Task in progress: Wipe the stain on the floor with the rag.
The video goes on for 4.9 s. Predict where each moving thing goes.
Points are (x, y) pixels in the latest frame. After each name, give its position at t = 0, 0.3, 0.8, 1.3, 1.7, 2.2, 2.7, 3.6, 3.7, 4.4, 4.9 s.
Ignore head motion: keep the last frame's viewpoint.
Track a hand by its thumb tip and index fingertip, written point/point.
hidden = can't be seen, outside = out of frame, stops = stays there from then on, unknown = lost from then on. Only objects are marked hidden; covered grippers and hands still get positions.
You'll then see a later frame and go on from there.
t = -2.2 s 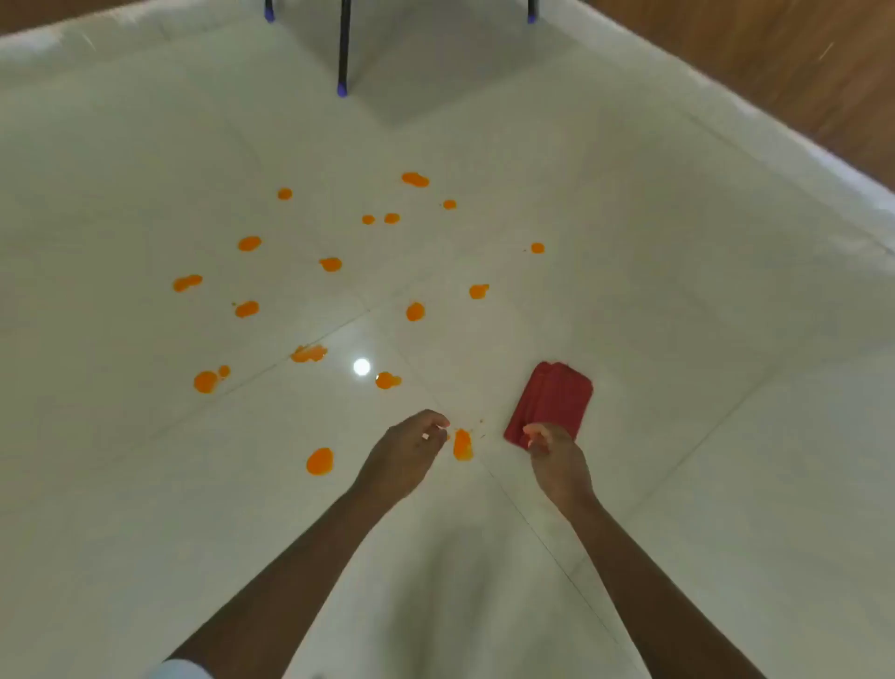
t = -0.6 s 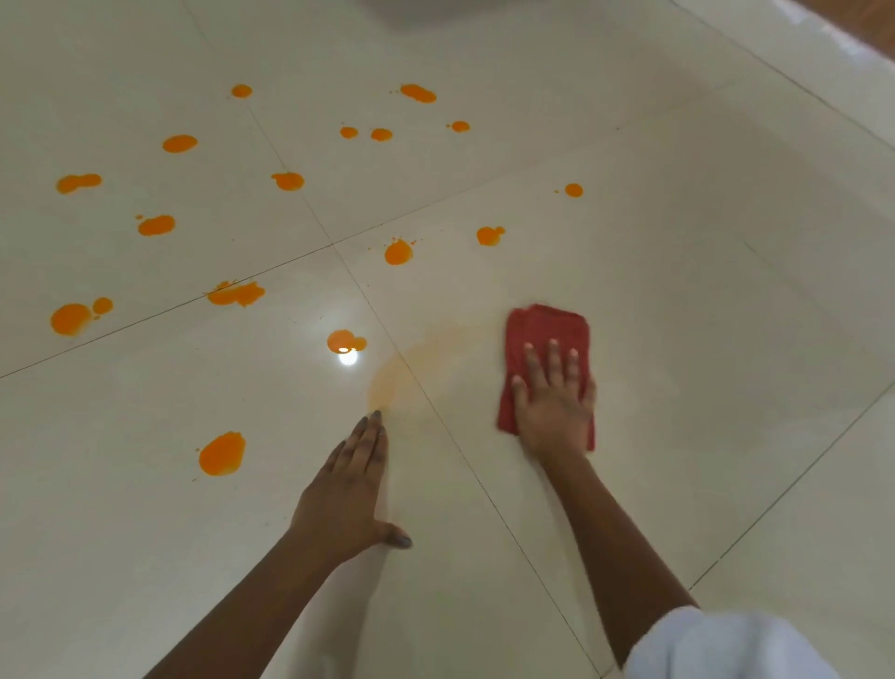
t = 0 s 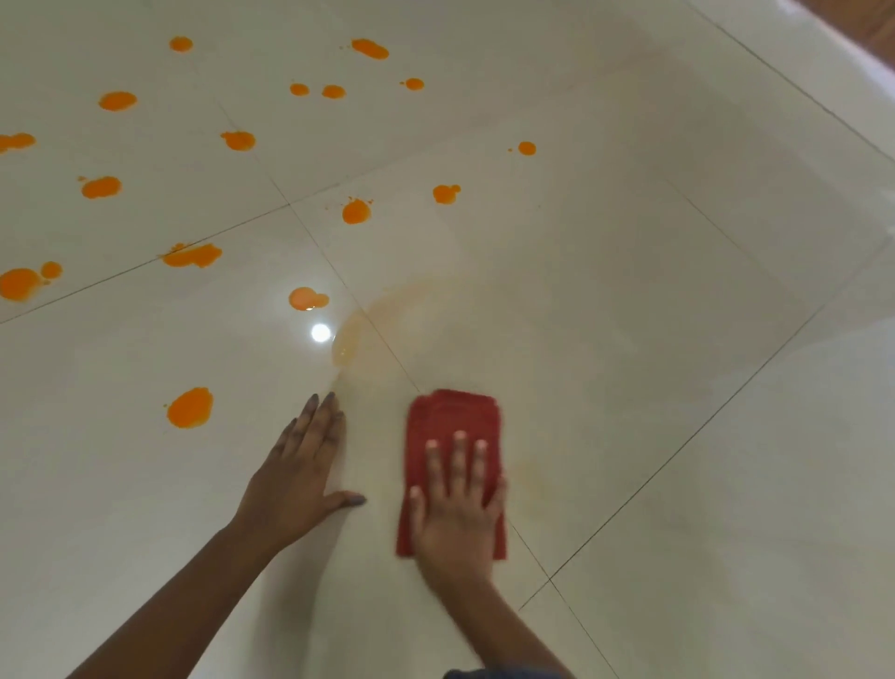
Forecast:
red rag: (453, 473) (412, 416) (347, 415) (219, 403) (147, 437) (63, 468) (24, 452) (332, 460) (304, 498) (360, 427) (344, 373)
left hand: (370, 482)/(336, 418) (307, 505)/(274, 452) (212, 522)/(159, 467) (156, 570)/(89, 508) (100, 613)/(20, 550) outside outside (175, 576)/(103, 497) (199, 558)/(125, 482) (274, 471)/(240, 387) (281, 406)/(234, 334)
right hand: (417, 488)/(437, 441) (383, 433)/(397, 389) (304, 416)/(321, 395) (160, 409)/(141, 376) (76, 454)/(53, 421) outside outside (276, 451)/(279, 408) (248, 508)/(240, 463) (320, 441)/(312, 385) (322, 373)/(302, 338)

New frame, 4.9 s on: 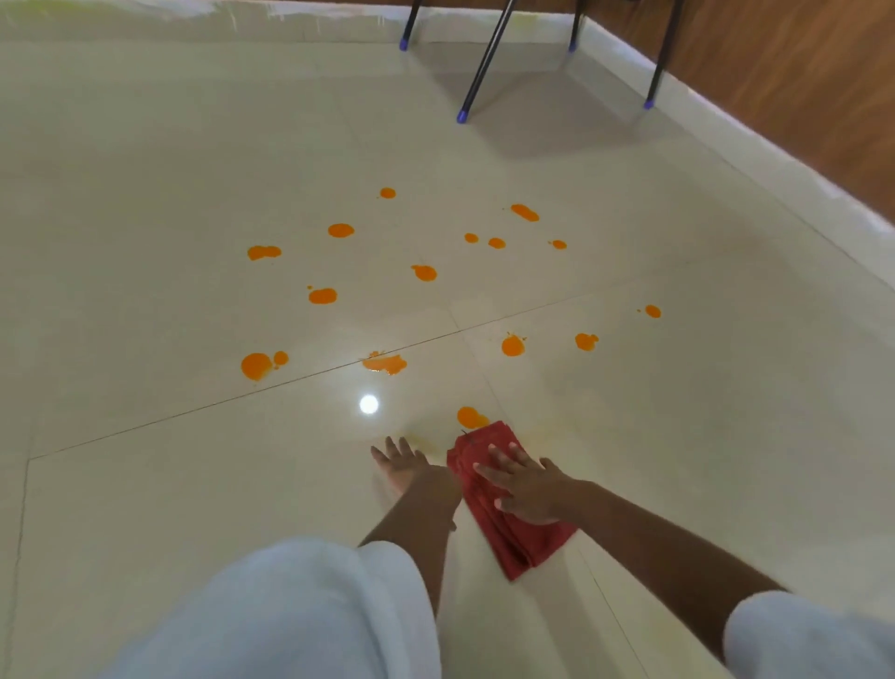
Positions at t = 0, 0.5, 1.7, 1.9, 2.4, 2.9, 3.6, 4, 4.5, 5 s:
red rag: (509, 497) (502, 493) (470, 397) (406, 462) (370, 402) (374, 376) (309, 478) (301, 458) (282, 417) (246, 392)
left hand: (449, 516)/(412, 440) (437, 522)/(407, 432) (409, 479)/(355, 430) (373, 487)/(306, 440) (364, 486)/(305, 430) (334, 483)/(260, 444) (284, 508)/(210, 474) (267, 506)/(181, 478) (174, 513)/(134, 452) (204, 465)/(140, 424)
right hand: (493, 495)/(472, 455) (481, 487)/(469, 451) (447, 395)/(449, 368) (373, 478)/(357, 443) (338, 411)/(322, 385) (346, 382)/(341, 355) (279, 508)/(250, 482) (272, 484)/(248, 463) (249, 436)/(226, 407) (206, 408)/(201, 384)

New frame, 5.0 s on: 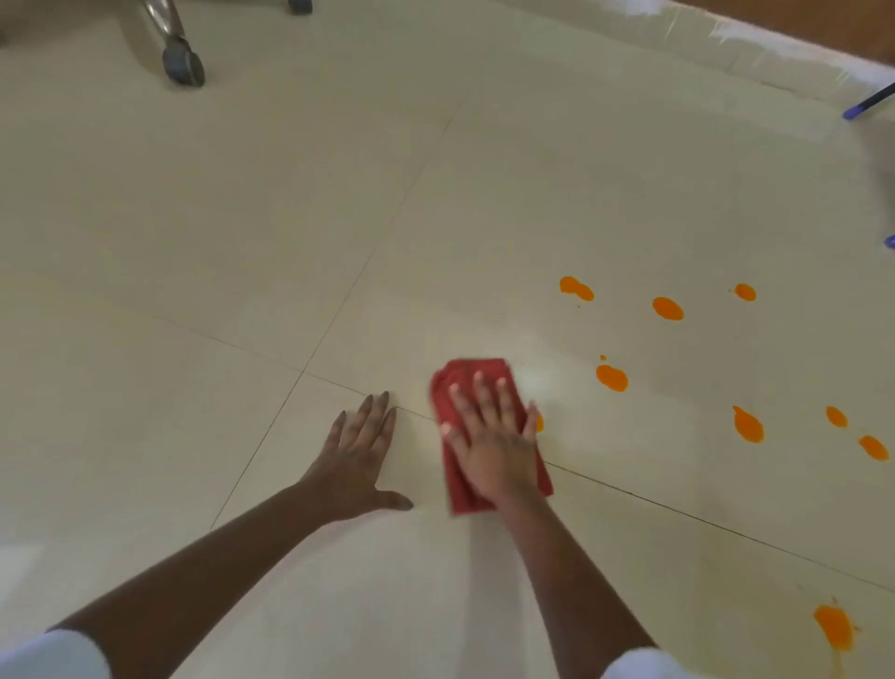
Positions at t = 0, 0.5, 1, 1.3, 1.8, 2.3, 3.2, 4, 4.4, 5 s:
red rag: (488, 434) (512, 381) (515, 374) (422, 381) (437, 326) (465, 481) (647, 588) outside (817, 633) outside
left hand: (423, 506)/(391, 400) (428, 490)/(405, 376) (421, 479)/(398, 371) (396, 463)/(366, 363) (388, 450)/(352, 350) (434, 494)/(417, 376) (610, 618)/(613, 482) (666, 652)/(676, 523) (662, 631)/(678, 519) (742, 640)/(746, 525)
right hand: (448, 427)/(454, 392) (482, 369)/(489, 336) (489, 360)/(500, 330) (385, 373)/(385, 339) (405, 316)/(408, 286) (424, 468)/(430, 428) (612, 552)/(633, 516) (769, 645)/(787, 621) (803, 591)/(818, 568) outside/(789, 642)

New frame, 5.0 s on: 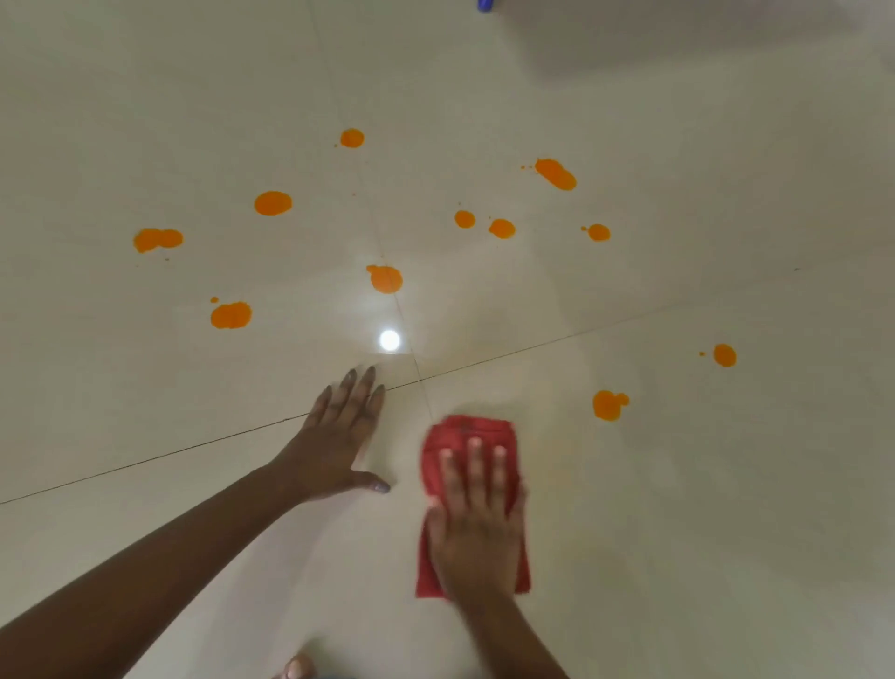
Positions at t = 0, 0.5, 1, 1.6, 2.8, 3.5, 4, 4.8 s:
red rag: (473, 507) (519, 472) (543, 444) (729, 498) (587, 450) (595, 425) (604, 368) (743, 411)
left hand: (398, 487)/(385, 382) (479, 473)/(470, 376) (484, 465)/(474, 372) (552, 498)/(557, 403) (532, 461)/(528, 397) (505, 436)/(501, 375) (518, 395)/(509, 329) (594, 352)/(608, 303)
right hand: (439, 500)/(458, 450) (483, 459)/(497, 415) (508, 429)/(526, 390) (713, 476)/(738, 456) (579, 458)/(584, 448) (563, 406)/(588, 373) (571, 353)/(590, 325) (717, 360)/(735, 340)

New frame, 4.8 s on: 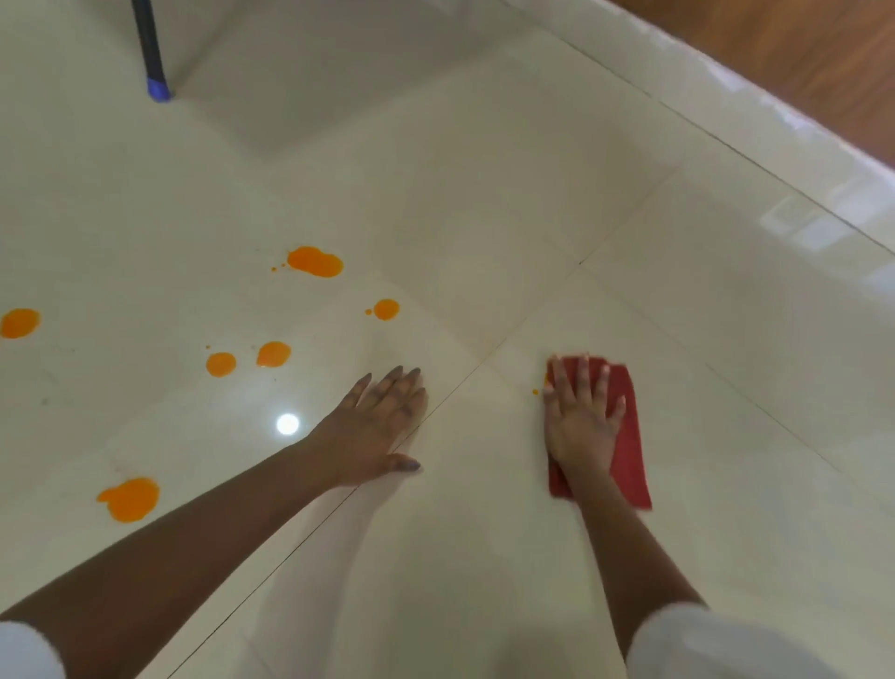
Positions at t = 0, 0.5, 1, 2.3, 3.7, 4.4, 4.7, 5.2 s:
red rag: (594, 431) (603, 400) (549, 389) (734, 481) (669, 478) (537, 371) (524, 323) (399, 359)
left hand: (422, 465)/(423, 386) (460, 444)/(432, 375) (473, 452)/(448, 365) (573, 449)/(555, 353) (592, 488)/(566, 397) (507, 413)/(461, 353) (493, 407)/(439, 367) (379, 441)/(335, 389)
right hand: (551, 389)/(559, 359) (558, 363)/(561, 331) (502, 360)/(494, 327) (690, 438)/(681, 400) (621, 430)/(617, 395) (503, 351)/(503, 318) (491, 303)/(496, 273) (361, 345)/(352, 313)

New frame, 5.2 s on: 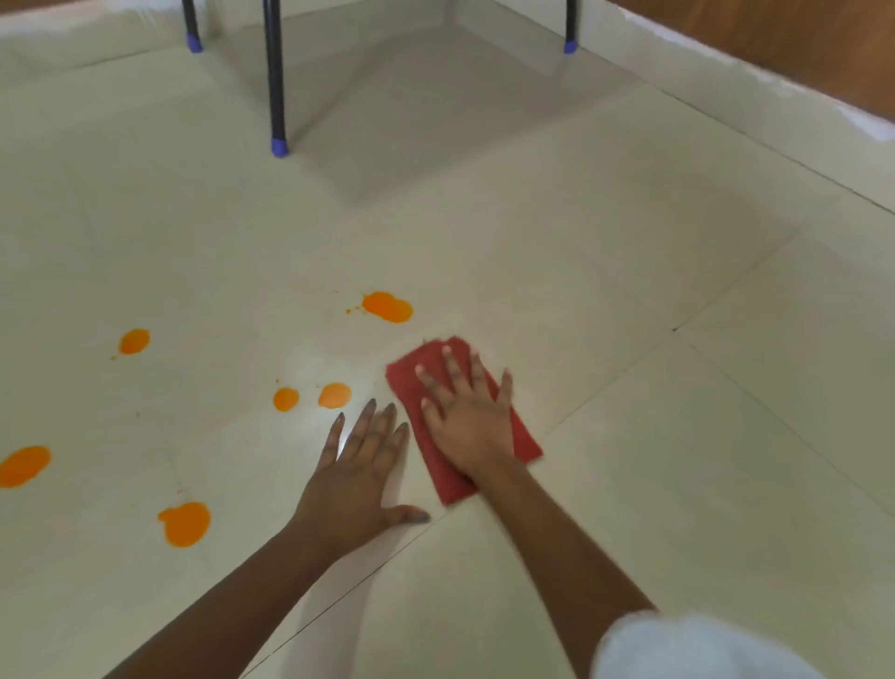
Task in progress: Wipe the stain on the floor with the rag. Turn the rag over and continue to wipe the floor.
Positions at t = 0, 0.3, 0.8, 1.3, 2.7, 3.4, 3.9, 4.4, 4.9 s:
red rag: (461, 417) (472, 387) (410, 512) (300, 464) (198, 646) (197, 622) (317, 579) (259, 558) (162, 596)
left hand: (429, 506)/(394, 439) (386, 530)/(371, 456) (282, 637)/(274, 531) (268, 583)/(235, 498) outside/(61, 632) outside (230, 664)/(195, 565) (218, 582)/(215, 554) (133, 533)/(173, 553)
right hand: (425, 398)/(420, 363) (440, 366)/(439, 333) (372, 489)/(377, 443) (256, 457)/(254, 416) (138, 669)/(131, 613) (149, 626)/(144, 581) (281, 568)/(280, 513) (214, 540)/(228, 484) (116, 613)/(94, 589)

